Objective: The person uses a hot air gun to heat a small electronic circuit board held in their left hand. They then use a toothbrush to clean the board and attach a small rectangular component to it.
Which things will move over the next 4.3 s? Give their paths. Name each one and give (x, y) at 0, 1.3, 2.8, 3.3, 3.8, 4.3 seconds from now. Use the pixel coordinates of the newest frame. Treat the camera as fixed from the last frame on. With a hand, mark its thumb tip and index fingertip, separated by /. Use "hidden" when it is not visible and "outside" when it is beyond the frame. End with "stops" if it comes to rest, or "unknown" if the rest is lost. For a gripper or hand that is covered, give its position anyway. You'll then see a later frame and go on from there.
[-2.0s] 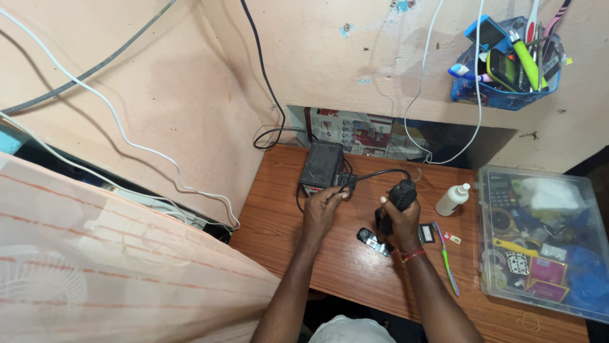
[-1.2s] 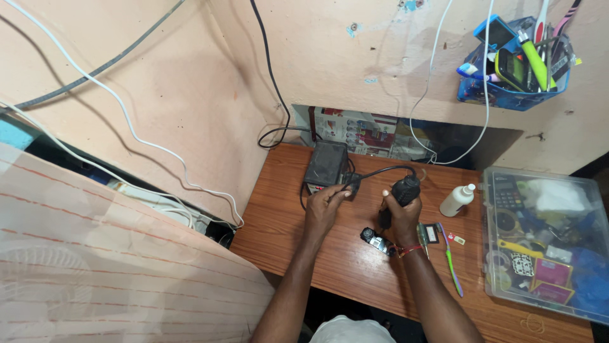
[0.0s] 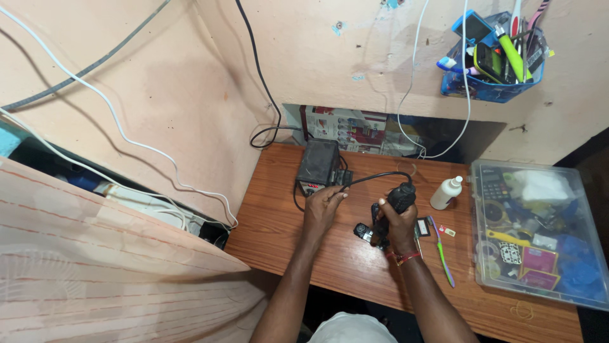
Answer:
left hand: (345, 194)/(345, 188) (342, 197)/(344, 191) (346, 198)/(348, 194) (355, 210)/(359, 205) (356, 211)/(358, 206) (350, 208)/(352, 203)

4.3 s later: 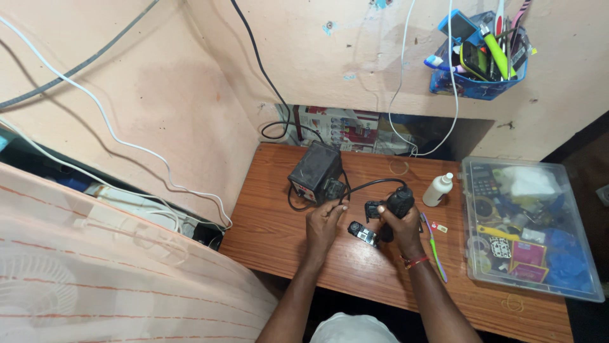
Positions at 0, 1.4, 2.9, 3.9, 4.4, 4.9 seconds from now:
black hot air gun: (398, 205) (406, 199) (399, 194) (396, 194) (395, 194) (390, 194)
right hand: (380, 208)/(385, 201) (386, 197)/(393, 192) (381, 195)/(386, 189) (379, 195)/(383, 189) (377, 197)/(382, 190) (374, 197)/(378, 190)

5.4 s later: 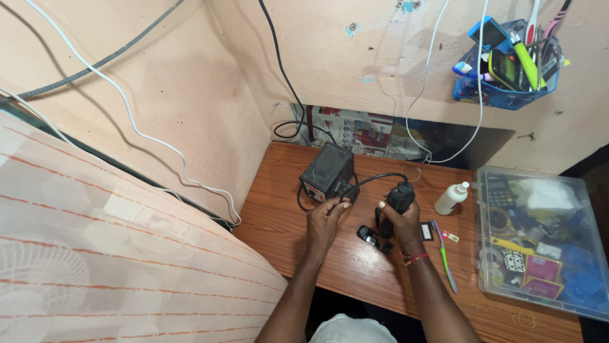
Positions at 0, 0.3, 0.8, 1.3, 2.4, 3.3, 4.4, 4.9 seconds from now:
black hot air gun: (398, 200) (402, 199) (407, 203) (414, 198) (355, 132) (328, 129) (301, 133) (287, 149)
left hand: (347, 204)/(347, 201) (347, 204)/(348, 200) (351, 202)/(353, 196) (351, 171)/(351, 165) (322, 134)/(320, 141) (290, 137)/(294, 138) (300, 136)/(298, 131) (281, 161)/(277, 162)
right hand: (381, 204)/(386, 196) (383, 202)/(390, 196) (388, 204)/(393, 198) (393, 199)/(399, 197) (346, 140)/(363, 128) (322, 136)/(329, 125) (309, 133)/(305, 122) (310, 136)/(313, 127)

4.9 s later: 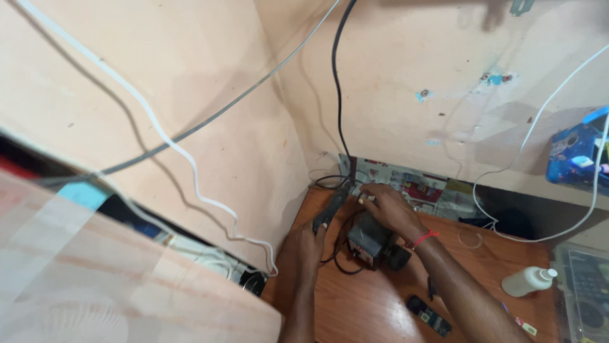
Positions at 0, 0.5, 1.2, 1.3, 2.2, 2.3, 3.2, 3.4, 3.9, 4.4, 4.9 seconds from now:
black hot air gun: (330, 209) (334, 232) (474, 290) (509, 310) (512, 274) (517, 276) outside outside outside (585, 317) (515, 324)
black hot air station box: (369, 238) (369, 238) (369, 238) (369, 238) (375, 226) (376, 227) (398, 265) stops
left hand: (323, 224)/(318, 223) (335, 245)/(330, 225) (335, 202)/(335, 188) (352, 221)/(341, 202) (391, 236)/(352, 222) (391, 235)/(354, 221) (432, 330)/(423, 287) (387, 334)/(385, 330) outside outside (440, 341)/(441, 331)
right hand: (364, 201)/(365, 189) (342, 245)/(330, 213) (446, 302)/(450, 277) (479, 319)/(479, 293) (476, 275)/(486, 266) (480, 278)/(490, 267) outside outside outside (540, 307)/(550, 307) (483, 319)/(491, 318)

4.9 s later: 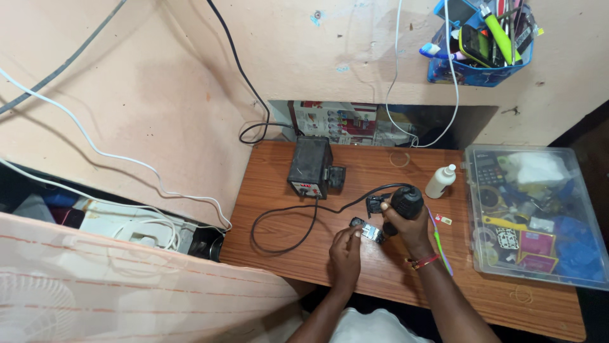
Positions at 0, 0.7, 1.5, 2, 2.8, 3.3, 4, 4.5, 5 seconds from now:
black hot air gun: (404, 205) (421, 207) (404, 207) (408, 209) (404, 205) (399, 204) (398, 201) (395, 196) (399, 194)
left hand: (357, 234)/(361, 228) (329, 221)/(333, 216) (349, 240)/(346, 239) (348, 242)/(347, 240) (348, 243)/(344, 243) (345, 242)/(343, 242) stops
right hand: (383, 206)/(388, 205) (397, 208)/(402, 205) (382, 208)/(390, 205) (386, 208)/(393, 207) (384, 207)/(388, 206) (378, 206)/(384, 209) (378, 204)/(383, 204) (376, 199)/(381, 200) (380, 196)/(384, 197)

